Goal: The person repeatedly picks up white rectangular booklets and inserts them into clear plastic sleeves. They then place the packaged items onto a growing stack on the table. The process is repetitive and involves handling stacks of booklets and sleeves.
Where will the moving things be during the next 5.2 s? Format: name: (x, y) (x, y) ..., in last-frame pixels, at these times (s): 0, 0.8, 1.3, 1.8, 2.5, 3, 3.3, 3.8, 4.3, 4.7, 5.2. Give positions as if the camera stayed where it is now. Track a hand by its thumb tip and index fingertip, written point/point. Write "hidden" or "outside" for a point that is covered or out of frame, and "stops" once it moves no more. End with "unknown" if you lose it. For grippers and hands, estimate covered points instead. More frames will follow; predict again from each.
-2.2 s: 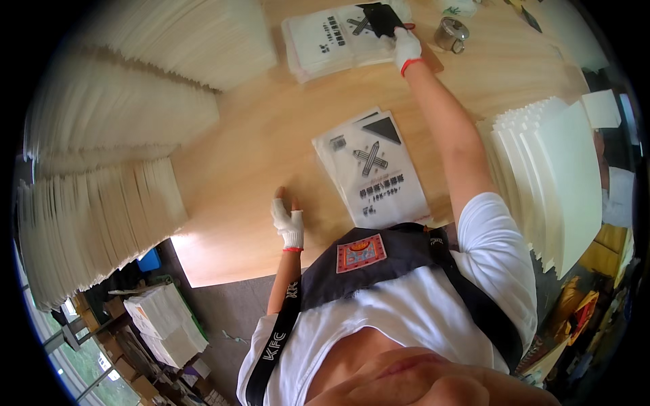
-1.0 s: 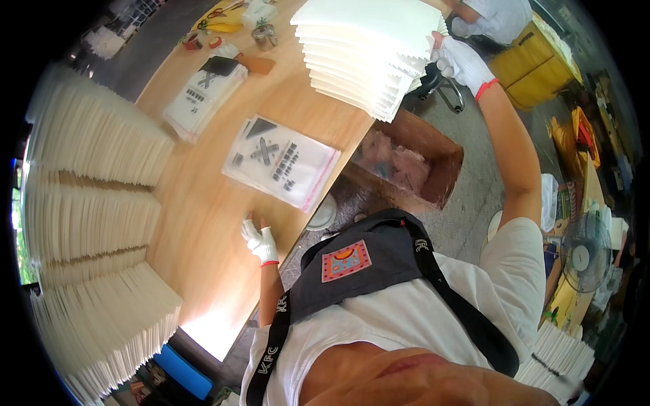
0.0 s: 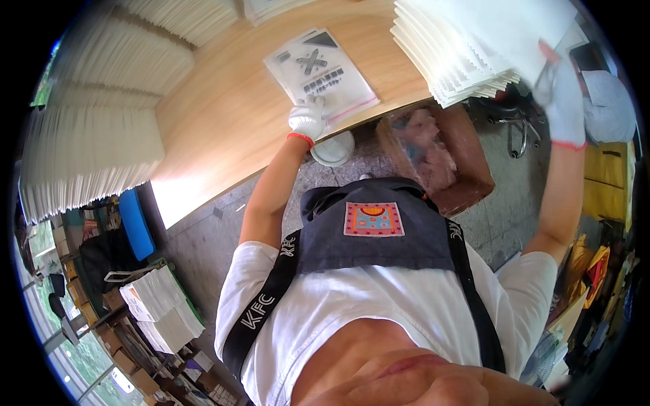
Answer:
white booklet: (513, 30) (376, 124) (363, 116) (345, 131) (316, 97) (316, 101) (311, 100) (307, 112) (279, 118) (225, 145) (226, 152)
clear printed plastic sleeve: (321, 77) (319, 75) (312, 73) (323, 95) (319, 100) (319, 107) (313, 104) (307, 112) (279, 118) (225, 145) (226, 152)
white booklet: hidden (460, 2) (460, 2) (460, 2) (460, 2) (460, 2) (460, 2) (460, 2) (498, 21) outside (483, 18)
left hand: (321, 119)/(321, 104) (310, 108)/(317, 97) (312, 114)/(298, 101) (351, 143)/(355, 135) (308, 157)/(314, 154) (303, 168)/(300, 161) (307, 163)/(309, 156) (293, 158)/(290, 161) (249, 156)/(248, 156) (212, 186)/(214, 186) (300, 132)/(294, 123)
right hand: (548, 41)/(535, 26) (411, 156)/(407, 156) (388, 152)/(385, 150) (369, 164)/(368, 164) (323, 153)/(322, 150) (447, 147)/(445, 146) (371, 144)/(362, 127) (361, 118)/(367, 114) (533, 58)/(519, 64) (541, 57)/(533, 58) (543, 78)/(535, 64)

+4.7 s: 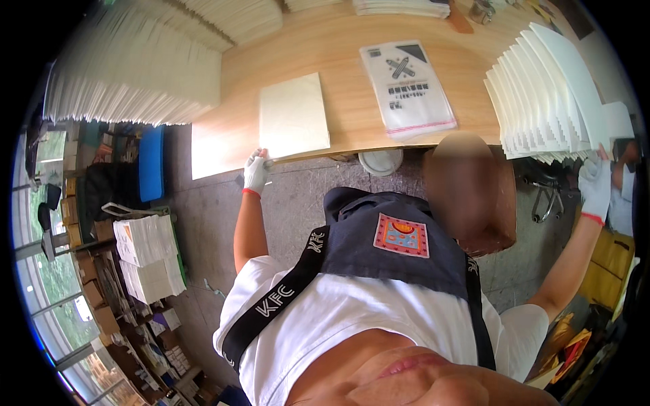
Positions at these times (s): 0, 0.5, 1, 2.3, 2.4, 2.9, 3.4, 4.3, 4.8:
white booklet: (574, 83) (582, 111) (446, 156) (415, 142) (409, 135) (408, 123) (408, 105) (398, 112) (400, 111)
clear printed plastic sleeve: (407, 88) (407, 88) (409, 88) (396, 111) (394, 110) (400, 101) (407, 107) (399, 118) (399, 116)
left hand: (265, 150)/(267, 150) (380, 132)/(376, 121) (387, 119)/(391, 113) (396, 151)/(409, 150) (396, 153)/(409, 152) (399, 160)/(405, 158) (385, 159)/(388, 160) (371, 165)/(373, 167) (372, 164)/(372, 160)
right hand: (601, 149)/(595, 148) (599, 169)/(596, 155) (475, 194)/(470, 183) (423, 182)/(420, 180) (415, 175)/(412, 171) (410, 167)/(409, 163) (408, 151)/(412, 147) (451, 168)/(448, 165) (435, 161)/(431, 151)

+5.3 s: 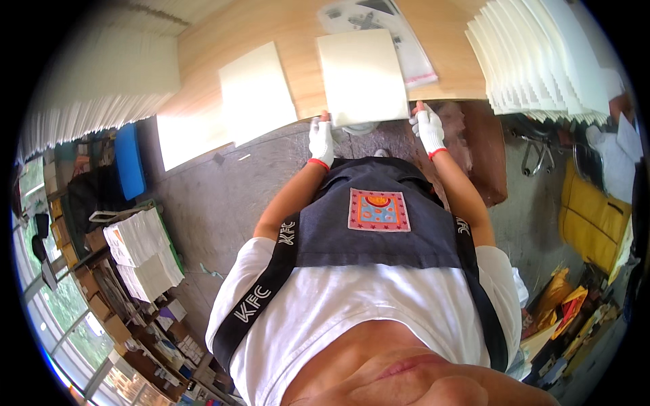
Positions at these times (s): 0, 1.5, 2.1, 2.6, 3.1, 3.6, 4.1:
white booklet: (363, 78) (259, 92) stops
clear printed plastic sleeve: (363, 78) (259, 92) stops
white booklet: (574, 53) (578, 73) (576, 72) (590, 78) (436, 120) (429, 103) (414, 104)
clear printed plastic sleeve: (396, 39) (396, 39) (396, 39) (386, 47) (387, 45) (392, 43) (374, 46)
left hand: (328, 115)/(329, 120) (320, 88)/(320, 77) (356, 89)/(362, 77) (369, 85)/(372, 70) (363, 82)/(367, 72) (362, 73)/(374, 63) (383, 95)/(392, 92)
right hand: (417, 105)/(413, 114) (591, 102)/(583, 98) (587, 97)/(584, 100) (602, 105)/(598, 95) (468, 157)/(464, 145) (437, 148)/(437, 142) (419, 152)/(418, 148)

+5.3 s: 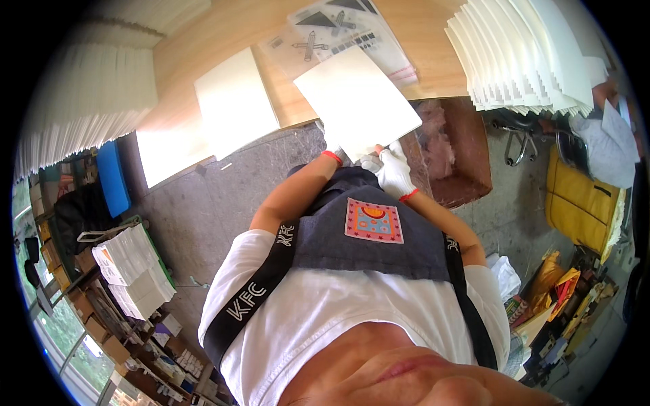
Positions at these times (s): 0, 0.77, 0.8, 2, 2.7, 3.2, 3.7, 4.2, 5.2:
white booklet: (357, 103) (364, 93) (365, 93) (342, 118) (340, 118) (338, 118) (338, 117) (339, 118) (359, 102)
clear printed plastic sleeve: hidden (338, 66) (341, 64) (328, 77) (324, 81) (320, 82) (322, 80) (326, 82) (347, 68)
right hand: (381, 151)/(379, 141) (383, 144)/(385, 129) (383, 145)/(384, 131) (386, 110)/(381, 107) (381, 106)/(374, 104) (380, 105)/(379, 110) (382, 104)/(380, 109) (380, 108)/(381, 112) (400, 145)/(396, 143)

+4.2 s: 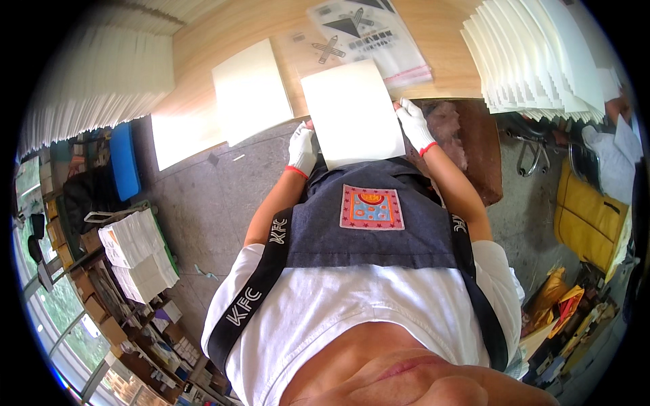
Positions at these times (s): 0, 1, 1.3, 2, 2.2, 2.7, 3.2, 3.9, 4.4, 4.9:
white booklet: (352, 114) (373, 99) (372, 88) (337, 78) (374, 75) (369, 63) (359, 62) (358, 68) (351, 71) (350, 74)
clear printed plastic sleeve: (340, 76) (363, 65) (361, 65) (328, 72) (369, 65) (366, 61) (360, 67) (359, 74) (351, 71) (350, 74)
left hand: (310, 123)/(317, 120) (343, 124)/(349, 116) (340, 124)/(349, 115) (348, 139)/(351, 141) (355, 133)/(360, 131) (355, 131)/(357, 133) (340, 123)/(341, 124) (326, 129)/(324, 125) (326, 120)/(324, 120) (316, 114)/(319, 119)
right hand: (393, 106)/(394, 110) (412, 144)/(408, 142) (417, 126)/(416, 125) (376, 112)/(375, 109) (389, 122)/(386, 119) (365, 111)/(350, 94) (350, 116)/(343, 101) (464, 130)/(462, 131) (393, 109)/(398, 104) (400, 103)/(396, 111)

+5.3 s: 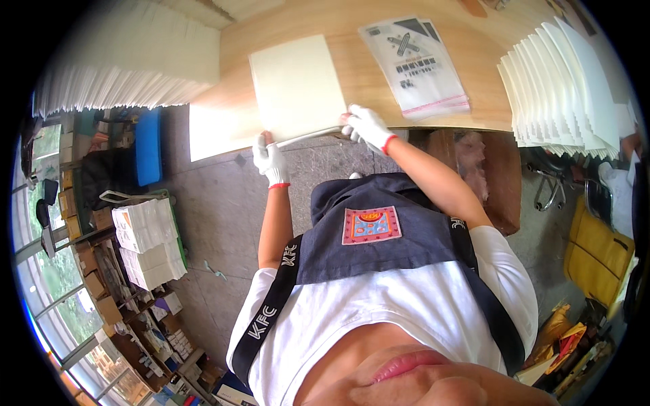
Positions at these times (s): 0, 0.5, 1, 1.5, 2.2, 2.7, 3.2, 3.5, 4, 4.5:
white booklet: (593, 81) (593, 81) (593, 81) (583, 89) (518, 89) (455, 127) (450, 124) (445, 127) (418, 132) (417, 127)
clear printed plastic sleeve: (414, 68) (414, 68) (414, 68) (414, 68) (407, 63) (412, 60) (411, 61) (408, 64) (397, 89) (388, 89)
left hand: (273, 137)/(274, 133) (265, 144)/(261, 137) (266, 118)/(255, 105) (367, 111)/(370, 97) (394, 98)/(396, 85) (389, 90)/(397, 87) (386, 94)/(397, 83) (404, 100)/(390, 88) (409, 134)/(418, 131) (399, 135)/(410, 132)
right hand: (348, 118)/(348, 122) (328, 123)/(331, 121) (601, 146)/(593, 140) (601, 137)/(595, 133) (562, 149)/(557, 133) (476, 171)/(476, 167) (461, 167)/(461, 165) (454, 171)/(452, 168) (425, 179)/(420, 176) (429, 179)/(427, 172)

